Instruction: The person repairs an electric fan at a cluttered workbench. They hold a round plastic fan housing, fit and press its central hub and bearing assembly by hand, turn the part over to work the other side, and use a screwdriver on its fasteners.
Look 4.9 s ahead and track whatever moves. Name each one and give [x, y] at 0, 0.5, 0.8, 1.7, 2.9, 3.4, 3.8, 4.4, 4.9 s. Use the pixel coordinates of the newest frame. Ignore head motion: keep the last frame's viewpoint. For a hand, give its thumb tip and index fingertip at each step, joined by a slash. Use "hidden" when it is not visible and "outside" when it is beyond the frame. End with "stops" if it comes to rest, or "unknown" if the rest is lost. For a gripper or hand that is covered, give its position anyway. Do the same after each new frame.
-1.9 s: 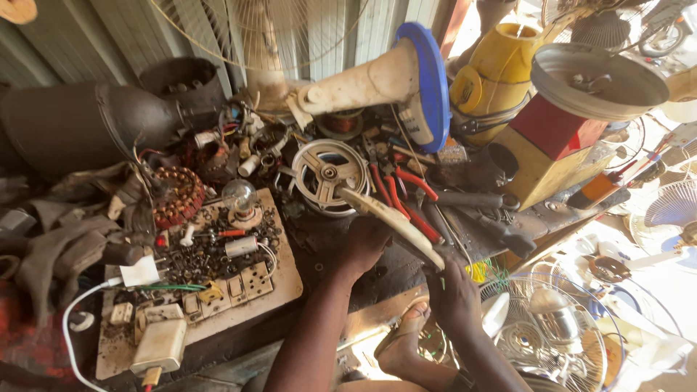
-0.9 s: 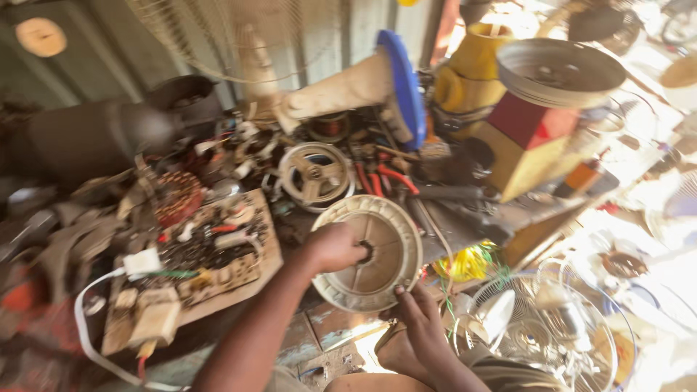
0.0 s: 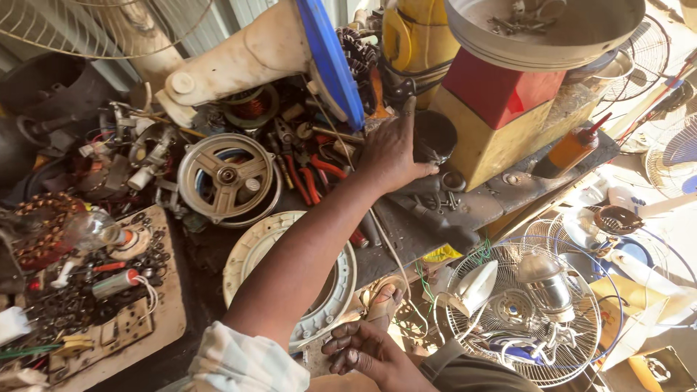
small dark grease can: [430, 138] [415, 180] [352, 323] outside [376, 148] [357, 150] stops
left hand: [435, 169]/[408, 95] [406, 211]/[395, 130] [350, 356]/[328, 296] outside [386, 177]/[356, 116] [255, 359]/[225, 306] [255, 353]/[240, 315] stops
right hand: [352, 356]/[337, 338] [372, 361]/[360, 326] outside/[395, 340] outside [417, 338]/[396, 292] [301, 307]/[286, 260] [293, 314]/[284, 264] [296, 326]/[281, 278] [300, 320]/[288, 268]

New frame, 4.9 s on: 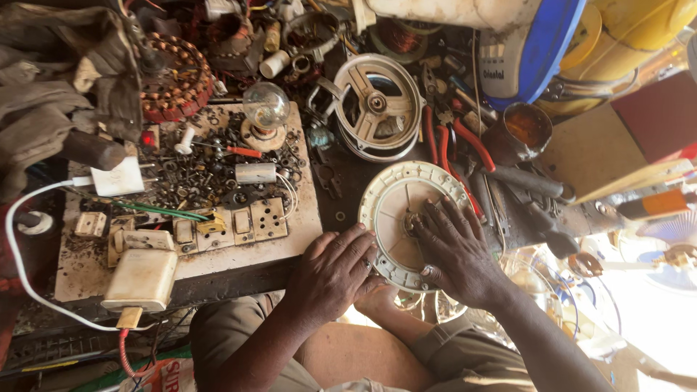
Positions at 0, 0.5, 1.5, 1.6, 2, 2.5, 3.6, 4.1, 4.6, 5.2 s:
left hand: [385, 281]/[372, 246] [384, 282]/[372, 247] [383, 283]/[371, 246] [384, 284]/[371, 247] [384, 284]/[372, 250] [373, 272]/[373, 245] [380, 272]/[372, 241] [382, 277]/[372, 243] [385, 281]/[373, 243] [367, 267]/[374, 240]
right hand: [421, 268]/[418, 217] [435, 262]/[424, 210] [439, 263]/[427, 216] [434, 263]/[423, 213] [439, 263]/[419, 228] [421, 261]/[424, 211] [417, 256]/[422, 206] [427, 266]/[418, 224] [415, 258]/[417, 208] [421, 264]/[426, 211]

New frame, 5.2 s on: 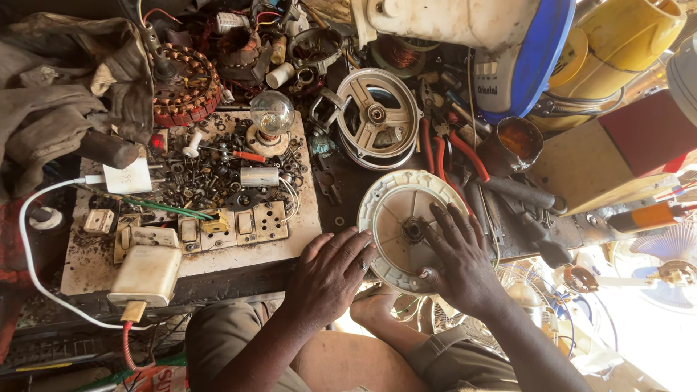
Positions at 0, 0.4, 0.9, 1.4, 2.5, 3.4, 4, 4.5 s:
left hand: [364, 271]/[371, 244] [376, 282]/[370, 253] [377, 282]/[370, 252] [380, 285]/[371, 252] [374, 279]/[371, 248] [367, 279]/[373, 258] [369, 276]/[373, 255] [373, 281]/[371, 254]
right hand: [417, 269]/[422, 218] [408, 274]/[412, 220] [419, 259]/[428, 211] [416, 258]/[413, 214] [410, 279]/[418, 221] [412, 277]/[414, 225] [431, 276]/[420, 224] [419, 252]/[416, 212]

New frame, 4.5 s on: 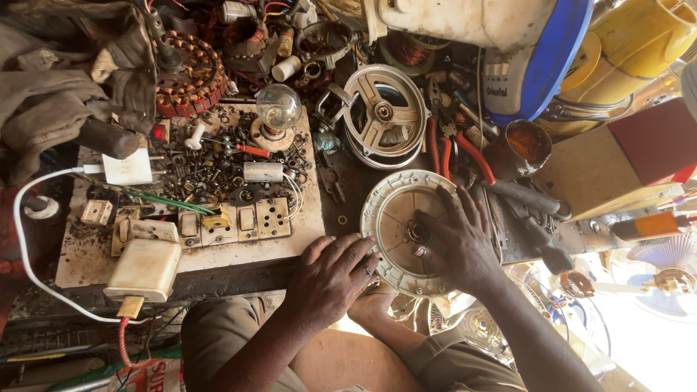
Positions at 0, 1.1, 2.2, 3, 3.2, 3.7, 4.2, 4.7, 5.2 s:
left hand: [373, 281]/[373, 254] [371, 288]/[379, 265] [385, 285]/[374, 250] [373, 272]/[371, 240] [371, 270]/[371, 240] [374, 273]/[372, 242] [370, 272]/[372, 243] [376, 281]/[375, 252] [369, 276]/[377, 251]
right hand: [421, 253]/[419, 213] [414, 265]/[417, 218] [416, 281]/[420, 229] [419, 271]/[423, 223] [424, 250]/[427, 209] [419, 265]/[422, 224] [416, 280]/[426, 221] stops

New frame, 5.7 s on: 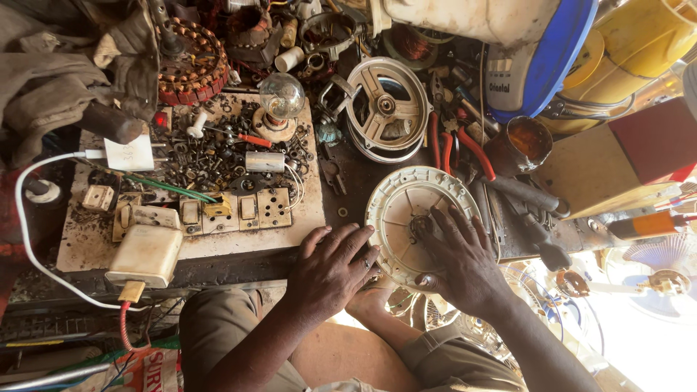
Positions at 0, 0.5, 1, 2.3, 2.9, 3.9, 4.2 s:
left hand: [375, 273]/[373, 246] [375, 271]/[372, 239] [376, 269]/[371, 235] [373, 269]/[371, 238] [401, 292]/[392, 285] [387, 282]/[394, 247] [399, 290]/[400, 270]
right hand: [414, 279]/[420, 223] [417, 262]/[421, 212] [434, 269]/[421, 218] [444, 269]/[431, 227] [422, 277]/[428, 230] [423, 271]/[419, 236] [421, 268]/[418, 235]

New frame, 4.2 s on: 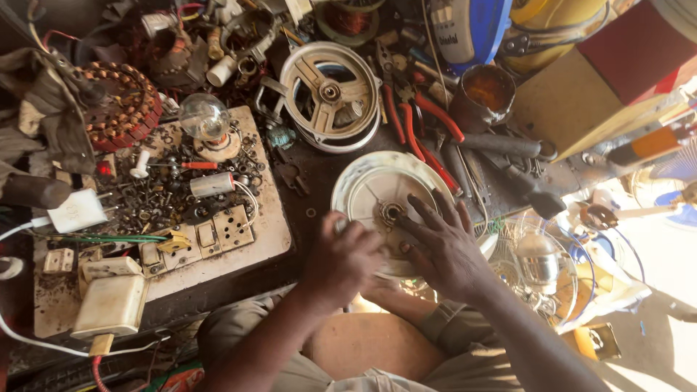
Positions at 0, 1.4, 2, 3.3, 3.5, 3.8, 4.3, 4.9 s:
left hand: [387, 274]/[386, 254] [359, 273]/[361, 234] [354, 267]/[355, 238] [393, 271]/[391, 264] [347, 265]/[354, 240] [403, 284]/[385, 273] [374, 275]/[367, 261] [383, 282]/[369, 258]

